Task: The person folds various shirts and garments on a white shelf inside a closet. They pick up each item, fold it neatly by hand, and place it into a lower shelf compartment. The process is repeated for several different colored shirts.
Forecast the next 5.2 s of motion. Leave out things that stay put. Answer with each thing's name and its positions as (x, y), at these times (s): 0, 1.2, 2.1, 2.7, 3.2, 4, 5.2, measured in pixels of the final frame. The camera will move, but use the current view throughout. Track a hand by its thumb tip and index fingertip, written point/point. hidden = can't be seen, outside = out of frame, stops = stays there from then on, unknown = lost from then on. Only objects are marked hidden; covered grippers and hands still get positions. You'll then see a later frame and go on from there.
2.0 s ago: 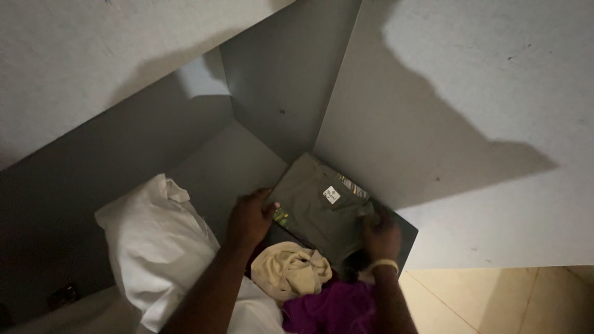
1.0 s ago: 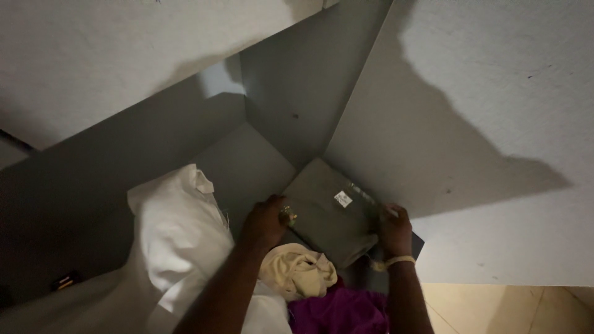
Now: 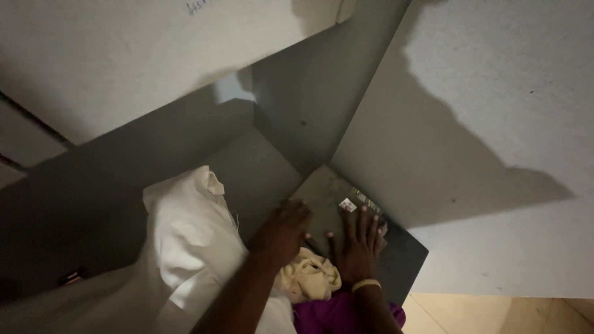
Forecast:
olive green shirt with white tag: (329, 209) (285, 327) (285, 327) (285, 327) hidden hidden hidden
left hand: (307, 235)/(309, 212) (304, 222)/(291, 213) (281, 19)/outside unknown
right hand: (331, 234)/(344, 208) (324, 231)/(345, 211) (294, 76)/(353, 56) outside unknown

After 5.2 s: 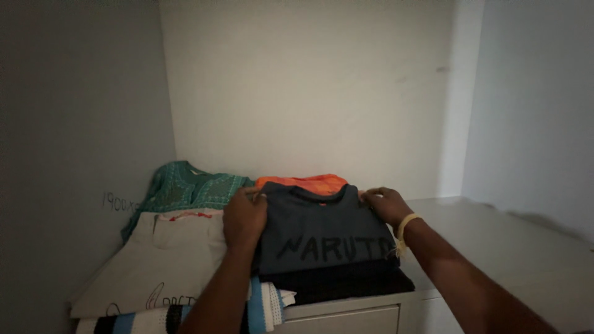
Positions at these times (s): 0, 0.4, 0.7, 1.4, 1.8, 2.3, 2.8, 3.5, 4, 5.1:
dark gray Naruto T-shirt: (321, 228) (320, 225) (321, 229) (322, 236) (322, 233) (326, 213) (322, 215) (314, 221) (309, 224) (304, 217)
left hand: (263, 195)/(254, 191) (264, 192)/(254, 189) (266, 192)/(254, 185) (253, 200)/(248, 199) (308, 214)/(286, 200) (323, 235)/(316, 228) (320, 225)/(311, 222) (333, 283)/(327, 259) (290, 246)/(287, 234) (205, 202)/(261, 183)
right hand: (361, 190)/(362, 193) (358, 185)/(354, 186) (343, 186)/(347, 195) (334, 201)/(339, 188) (358, 220)/(359, 207) (355, 247)/(338, 249) (351, 205)/(332, 197) (364, 197)/(344, 192) (364, 191)/(343, 184) (370, 196)/(344, 194)

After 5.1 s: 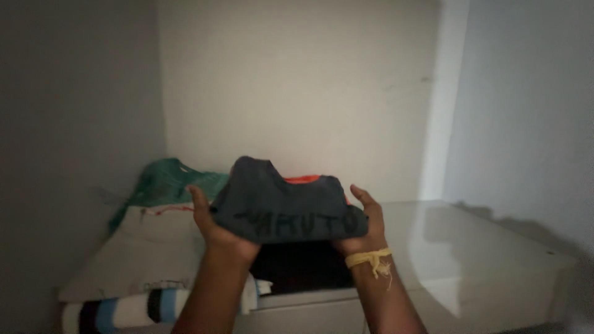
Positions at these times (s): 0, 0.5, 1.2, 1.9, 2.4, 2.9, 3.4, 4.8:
dark gray Naruto T-shirt: (290, 206) (389, 242) outside outside outside outside outside outside
left hand: (191, 184)/(246, 170) (289, 214)/(340, 195) (430, 283)/(489, 284) outside outside outside outside outside
right hand: (352, 187)/(328, 185) (456, 212)/(419, 208) outside outside outside outside outside outside

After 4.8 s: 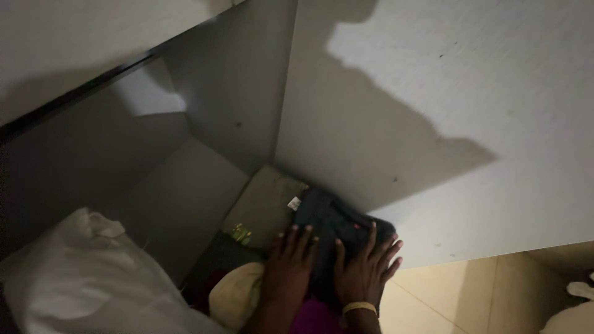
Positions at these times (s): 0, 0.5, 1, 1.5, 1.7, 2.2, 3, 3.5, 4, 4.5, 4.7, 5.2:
dark gray Naruto T-shirt: (336, 243) (328, 266) (328, 266) (328, 266) (328, 266) (328, 266) (328, 266) hidden hidden hidden hidden hidden
left hand: (309, 262)/(313, 237) (308, 255)/(310, 228) (283, 241)/(291, 199) (125, 98)/(177, 40) outside unknown
right hand: (340, 243)/(378, 225) (337, 240)/(370, 225) (335, 226)/(370, 218) (330, 230)/(367, 220) (326, 230)/(363, 221) (292, 202)/(341, 182) outside unknown

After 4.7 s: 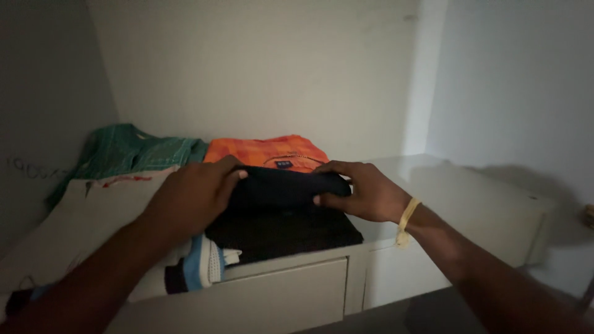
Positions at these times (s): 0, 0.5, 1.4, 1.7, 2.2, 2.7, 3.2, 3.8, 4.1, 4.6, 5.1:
navy blue garment: (283, 188) (291, 177) (408, 195) (415, 195) (417, 197) (417, 191) (416, 193) (424, 193) (416, 191) (417, 155) (424, 140)
left hand: (244, 175)/(235, 177) (251, 160)/(240, 168) (374, 174)/(362, 175) (386, 173)/(372, 173) (429, 206)/(408, 182) (427, 210)/(412, 185) (426, 209)/(412, 191) (417, 208)/(406, 193) (413, 209)/(402, 176) (444, 210)/(400, 152) (435, 208)/(417, 148)
right hand: (318, 202)/(313, 176) (332, 169)/(332, 158) (445, 167)/(432, 166) (455, 173)/(439, 175) (446, 194)/(436, 181) (444, 185)/(449, 178) (437, 204)/(429, 182) (438, 210)/(454, 184) (429, 205)/(433, 191) (439, 156)/(446, 157) (451, 144)/(443, 155)

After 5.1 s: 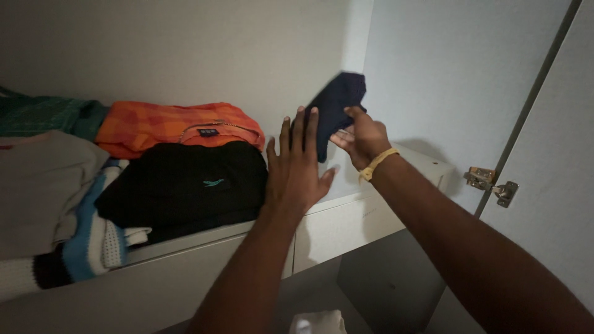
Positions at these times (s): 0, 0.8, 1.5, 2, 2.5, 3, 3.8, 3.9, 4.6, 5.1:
navy blue garment: (334, 107) (335, 159) (333, 160) (334, 159) (336, 160) (344, 158) (380, 173) (382, 174) (444, 209) (472, 268)
left hand: (331, 172)/(310, 109) (301, 164)/(304, 157) (312, 176)/(313, 160) (326, 181)/(316, 160) (326, 182)/(310, 150) (348, 170)/(302, 138) (357, 208)/(340, 162) (358, 211)/(348, 165) (395, 217)/(400, 182) (425, 260)/(443, 259)
right hand: (349, 108)/(345, 120) (362, 150)/(390, 131) (348, 161)/(355, 150) (345, 174)/(346, 152) (355, 175)/(355, 148) (366, 169)/(382, 173) (423, 173)/(410, 178) (421, 173)/(408, 176) (489, 223)/(470, 219) (525, 288)/(504, 277)

